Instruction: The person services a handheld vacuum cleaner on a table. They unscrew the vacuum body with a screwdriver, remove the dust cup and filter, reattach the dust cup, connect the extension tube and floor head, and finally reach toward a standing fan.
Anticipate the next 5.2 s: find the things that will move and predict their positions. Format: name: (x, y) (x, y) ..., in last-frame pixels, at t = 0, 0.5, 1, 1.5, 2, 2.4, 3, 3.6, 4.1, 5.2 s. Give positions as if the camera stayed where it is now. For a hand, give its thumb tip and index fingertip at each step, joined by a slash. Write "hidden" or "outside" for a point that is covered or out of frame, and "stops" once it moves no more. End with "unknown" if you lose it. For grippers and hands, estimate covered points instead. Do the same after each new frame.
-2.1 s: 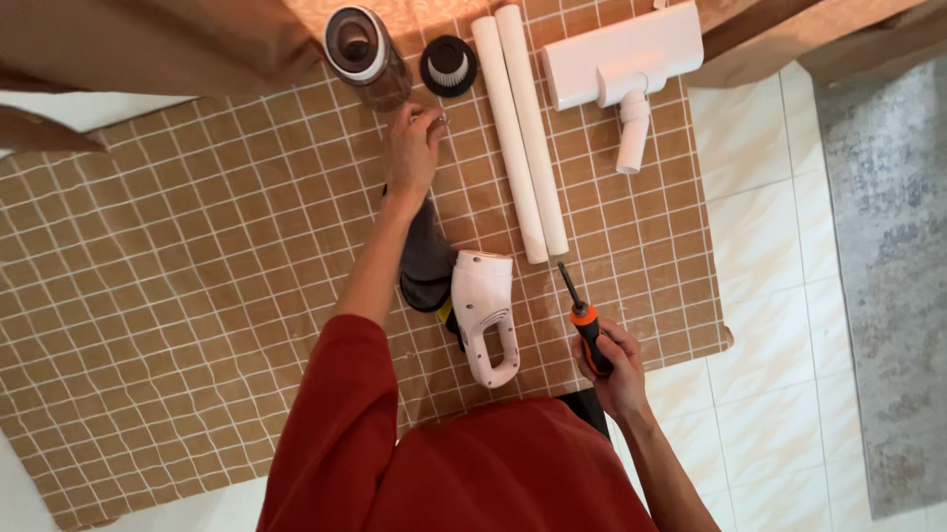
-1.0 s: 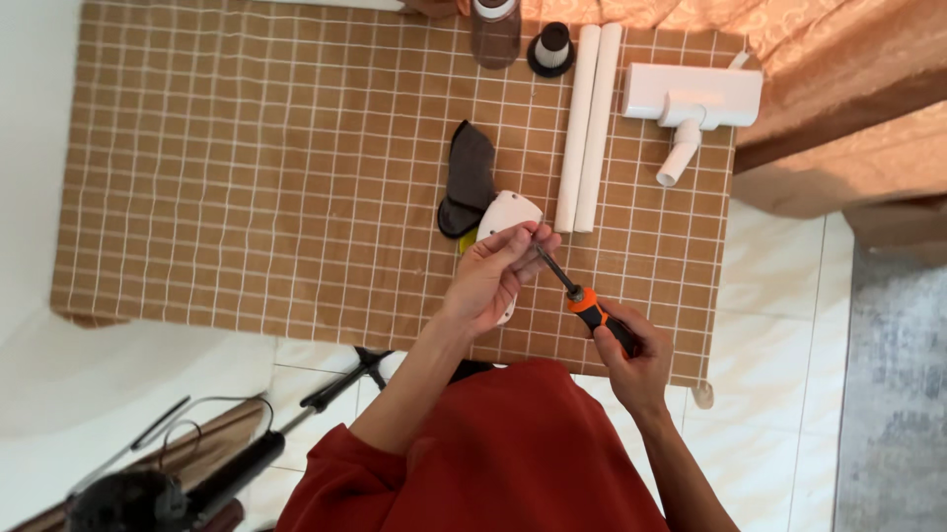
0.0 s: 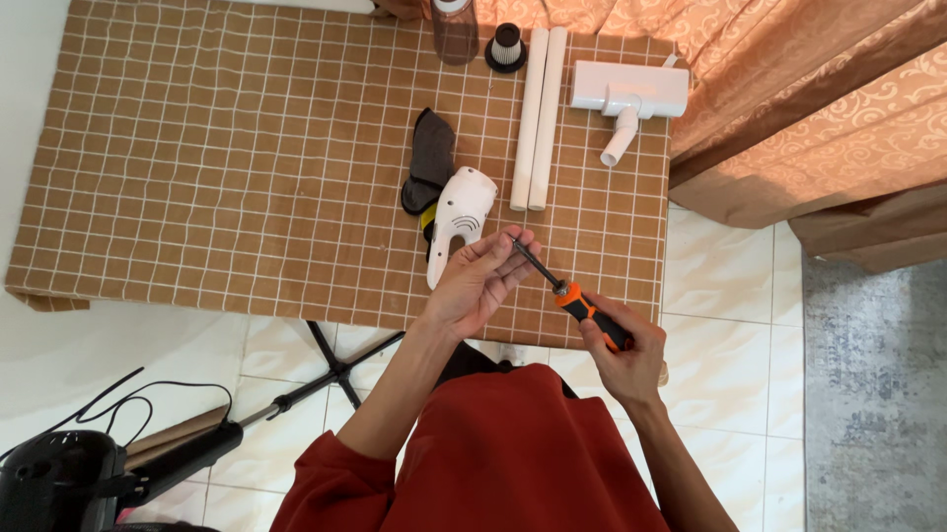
orange and black screwdriver: (573, 300) (561, 295) (545, 291) (555, 284) (567, 308) (576, 319) (591, 331) (561, 332) (544, 321) (508, 313)
white handheld vacuum body: (462, 217) (462, 217) (462, 217) (462, 217) (469, 225) (496, 200) (495, 137) (490, 140) (488, 146) (484, 153)
small silver screw: (511, 236) (503, 229) (493, 219) (518, 217) (535, 242) (541, 255) (544, 271) (485, 276) (471, 274) hidden
left hand: (501, 239)/(517, 232) (493, 231)/(508, 226) (487, 223)/(505, 220) (432, 231)/(442, 245) (471, 246)/(464, 247) (448, 217)/(499, 221) (457, 165)/(507, 166) (457, 165)/(497, 184) (464, 175)/(499, 179) (455, 175)/(497, 186)
right hand: (585, 321)/(590, 295) (573, 316)/(578, 289) (555, 311)/(562, 285) (568, 307)/(567, 286) (579, 332)/(576, 311) (587, 340)/(583, 322) (602, 354)/(607, 329) (581, 362)/(587, 322) (566, 351)/(565, 310) (576, 348)/(517, 316)

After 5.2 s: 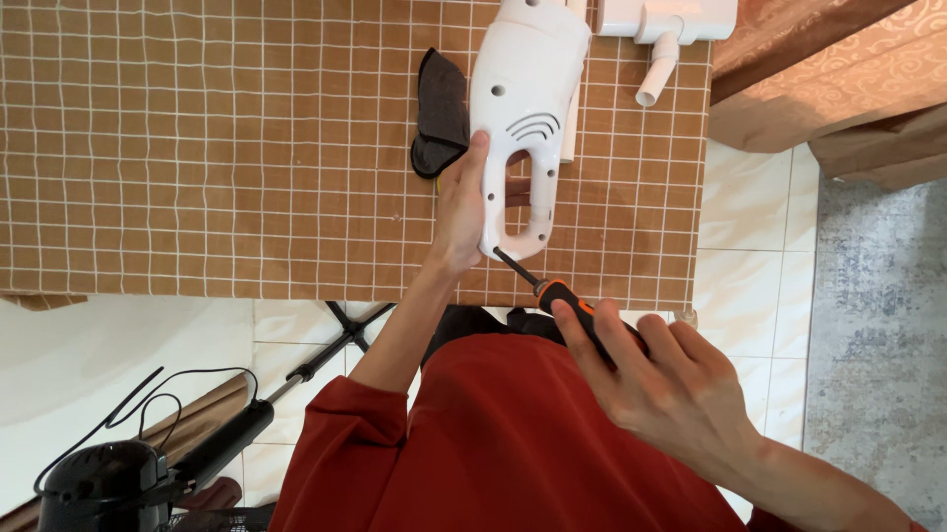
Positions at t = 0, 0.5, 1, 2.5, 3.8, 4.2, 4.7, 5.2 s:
orange and black screwdriver: (553, 294) (559, 290) (563, 286) (545, 276) (559, 274) (560, 284) (560, 292) (556, 292)
white handheld vacuum body: (524, 115) (531, 123) (524, 123) (531, 156) (458, 142) (481, 145) (484, 143) (476, 141)
left hand: (476, 134)/(520, 141) (489, 144)/(527, 158) (484, 141)/(520, 149) (491, 163)/(533, 163) (475, 184)/(482, 179) (500, 204)/(500, 201) (498, 199)/(499, 198) (492, 201)/(494, 199)
right hand: (630, 328)/(565, 297) (614, 325)/(566, 296) (584, 329)/(584, 275) (576, 324)/(552, 287) (623, 311)/(606, 283) (608, 304)/(607, 272) (594, 325)/(604, 279) (593, 330)/(597, 283)

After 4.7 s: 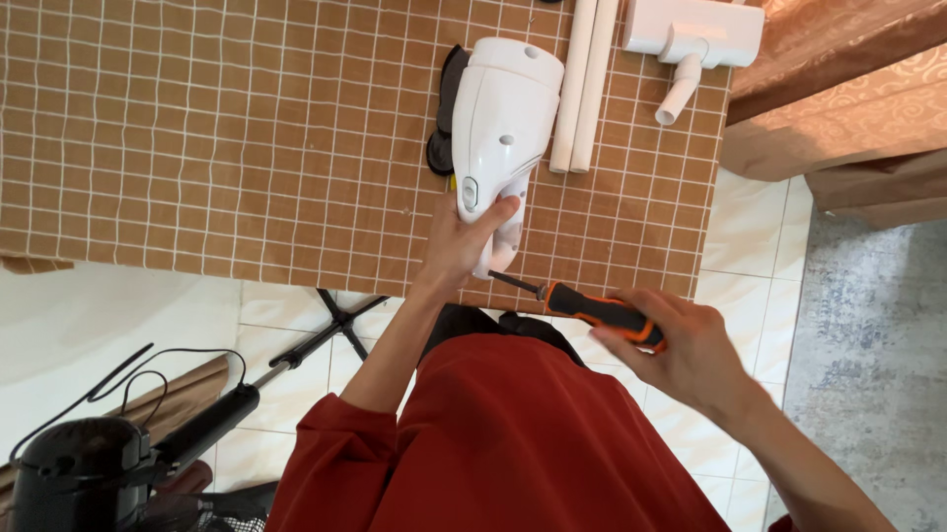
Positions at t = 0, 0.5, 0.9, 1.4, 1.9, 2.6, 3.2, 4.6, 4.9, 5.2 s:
orange and black screwdriver: (567, 300) (562, 300) (559, 300) (558, 296) (555, 293) (556, 280) (549, 278) (551, 283) (557, 292) (550, 288)
white handheld vacuum body: (503, 145) (495, 142) (500, 141) (500, 144) (500, 138) (492, 131) (498, 125) stops
left hand: (512, 203)/(513, 201) (507, 203)/(507, 201) (507, 203)/(506, 201) (505, 204)/(506, 201) (504, 198)/(501, 187) (498, 190)/(497, 183) (501, 183)/(498, 173) (507, 188)/(503, 183) stops
right hand: (598, 336)/(612, 291) (596, 341)/(604, 294) (615, 344)/(579, 307) (601, 339)/(584, 296) (598, 326)/(579, 295) (586, 317)/(592, 275) (586, 295)/(579, 298) (595, 313)/(582, 285) (590, 295)/(571, 290) (575, 309)/(586, 288)

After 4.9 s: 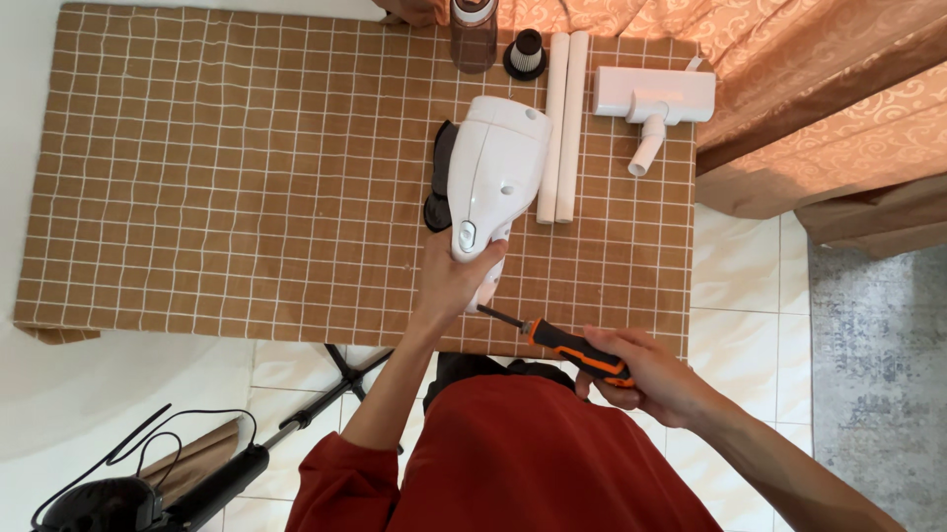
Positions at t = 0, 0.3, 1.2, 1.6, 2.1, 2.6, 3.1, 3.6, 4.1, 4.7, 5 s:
orange and black screwdriver: (550, 335) (544, 331) (548, 346) (545, 333) (544, 335) (535, 348) (540, 346) (552, 336) (575, 316) (568, 287) (547, 270)
white handheld vacuum body: (496, 189) (492, 189) (503, 196) (496, 192) (497, 194) (504, 205) (506, 204) (462, 206) (481, 228) (491, 226) (490, 231)
left hand: (502, 245)/(498, 236) (497, 244)/(497, 238) (502, 254)/(498, 250) (495, 251)/(494, 245) (492, 253)/(489, 248) (492, 272)/(488, 267) (495, 271)/(492, 267) (466, 264)/(464, 265) (474, 264)/(473, 257) (487, 276)/(480, 267) (479, 283)/(456, 273)
right hand: (581, 336)/(565, 333) (568, 350)/(578, 330) (574, 371)/(580, 342) (575, 366)/(586, 330) (580, 353)/(559, 324) (549, 374)/(551, 346) (556, 364)/(556, 343) (571, 353)/(568, 335) (567, 335)/(562, 311) (556, 302)/(553, 282) (537, 284)/(539, 266)

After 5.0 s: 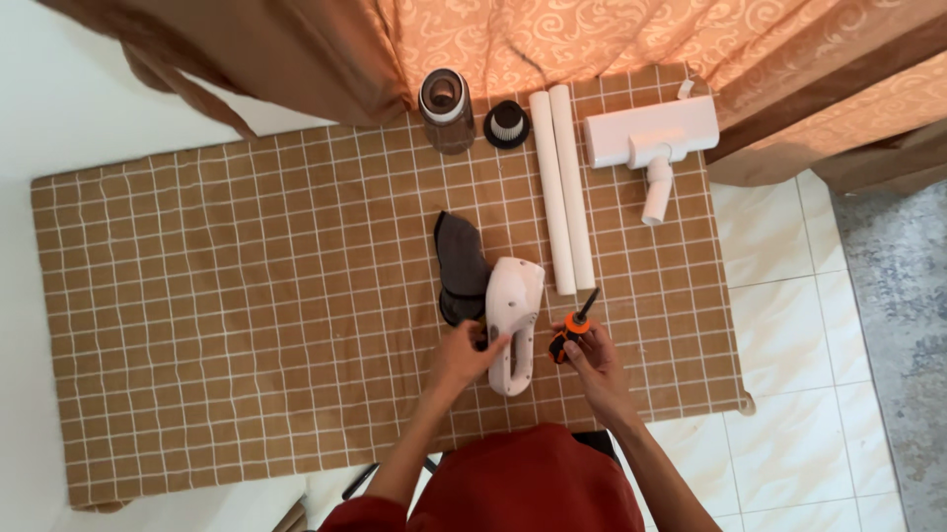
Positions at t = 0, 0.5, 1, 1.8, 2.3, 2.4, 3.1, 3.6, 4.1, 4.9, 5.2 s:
orange and black screwdriver: (576, 325) (579, 312) (601, 330) (625, 340) (653, 358) (654, 358) (634, 353) (625, 361) (617, 353) (649, 371) (643, 397)
white handheld vacuum body: (512, 316) (514, 307) (514, 307) (514, 307) (514, 307) (514, 307) (514, 307) (514, 307) (514, 307) (504, 283) (487, 272)
small silver screw: hidden hidden hidden hidden hidden hidden hidden (559, 298) (551, 287) (591, 303) (561, 349)
left hand: (507, 341)/(480, 331) (508, 186)/(496, 183) (525, 181)/(518, 183) (540, 276)/(563, 269) (570, 291)/(593, 281) (572, 292)/(595, 283) (560, 301)/(582, 293) (547, 300)/(567, 289) (535, 312)/(548, 291) (509, 311)/(501, 298) (497, 317)/(497, 308)
right hand: (569, 342)/(566, 321) (572, 331)/(575, 313) (593, 350)/(593, 335) (635, 368)/(644, 340) (660, 383)/(670, 356) (661, 384)/(671, 355) (644, 382)/(646, 352) (632, 387)/(643, 360) (627, 380)/(631, 353) (661, 397)/(664, 371) (663, 421)/(673, 394)

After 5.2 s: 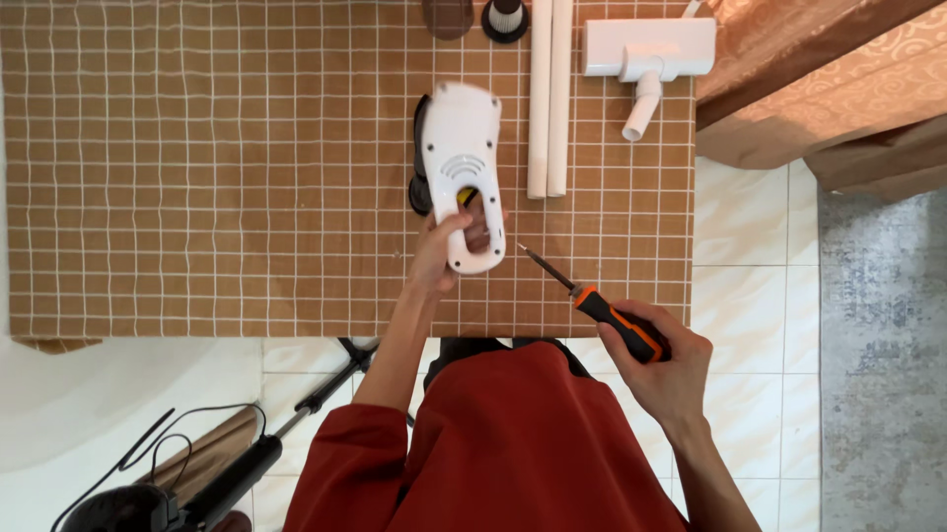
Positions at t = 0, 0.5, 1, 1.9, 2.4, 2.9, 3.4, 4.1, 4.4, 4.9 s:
orange and black screwdriver: (590, 301) (579, 298) (570, 291) (556, 288) (551, 282) (546, 274) (547, 274) (555, 273) (552, 284) (539, 286)
white handheld vacuum body: (462, 167) (446, 146) (458, 146) (467, 150) (467, 156) (446, 155) (461, 167) (490, 185) stops
left hand: (466, 220)/(467, 212) (461, 209)/(456, 180) (467, 211)/(462, 183) (474, 217)/(471, 193) (474, 223)/(469, 193) (462, 216)/(456, 188) (472, 227)/(471, 197) (493, 237)/(494, 216) stops
right hand: (605, 325)/(619, 301) (594, 322)/(605, 293) (584, 314)/(592, 286) (569, 311)/(575, 290) (583, 332)/(575, 285) (580, 327)/(574, 291) (577, 316)/(556, 295) (561, 316)/(544, 281) (571, 316)/(542, 277) (553, 318)/(536, 264)

